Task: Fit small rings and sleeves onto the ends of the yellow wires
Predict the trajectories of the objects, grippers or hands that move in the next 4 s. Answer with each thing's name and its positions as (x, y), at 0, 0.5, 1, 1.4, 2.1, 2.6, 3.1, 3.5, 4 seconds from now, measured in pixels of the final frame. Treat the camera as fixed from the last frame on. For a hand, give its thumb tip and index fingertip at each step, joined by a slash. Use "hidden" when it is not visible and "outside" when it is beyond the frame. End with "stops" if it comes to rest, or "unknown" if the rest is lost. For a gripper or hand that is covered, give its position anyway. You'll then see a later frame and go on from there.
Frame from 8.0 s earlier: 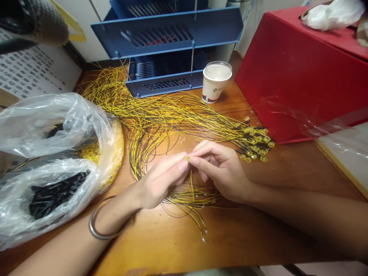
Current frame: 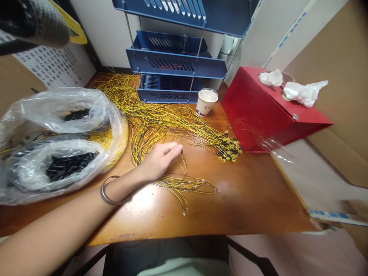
left hand: (182, 147)/(170, 160) (181, 147)/(169, 160) (178, 146)/(170, 165) (180, 148)/(173, 167) (179, 154)/(183, 152) (182, 153)/(184, 154) stops

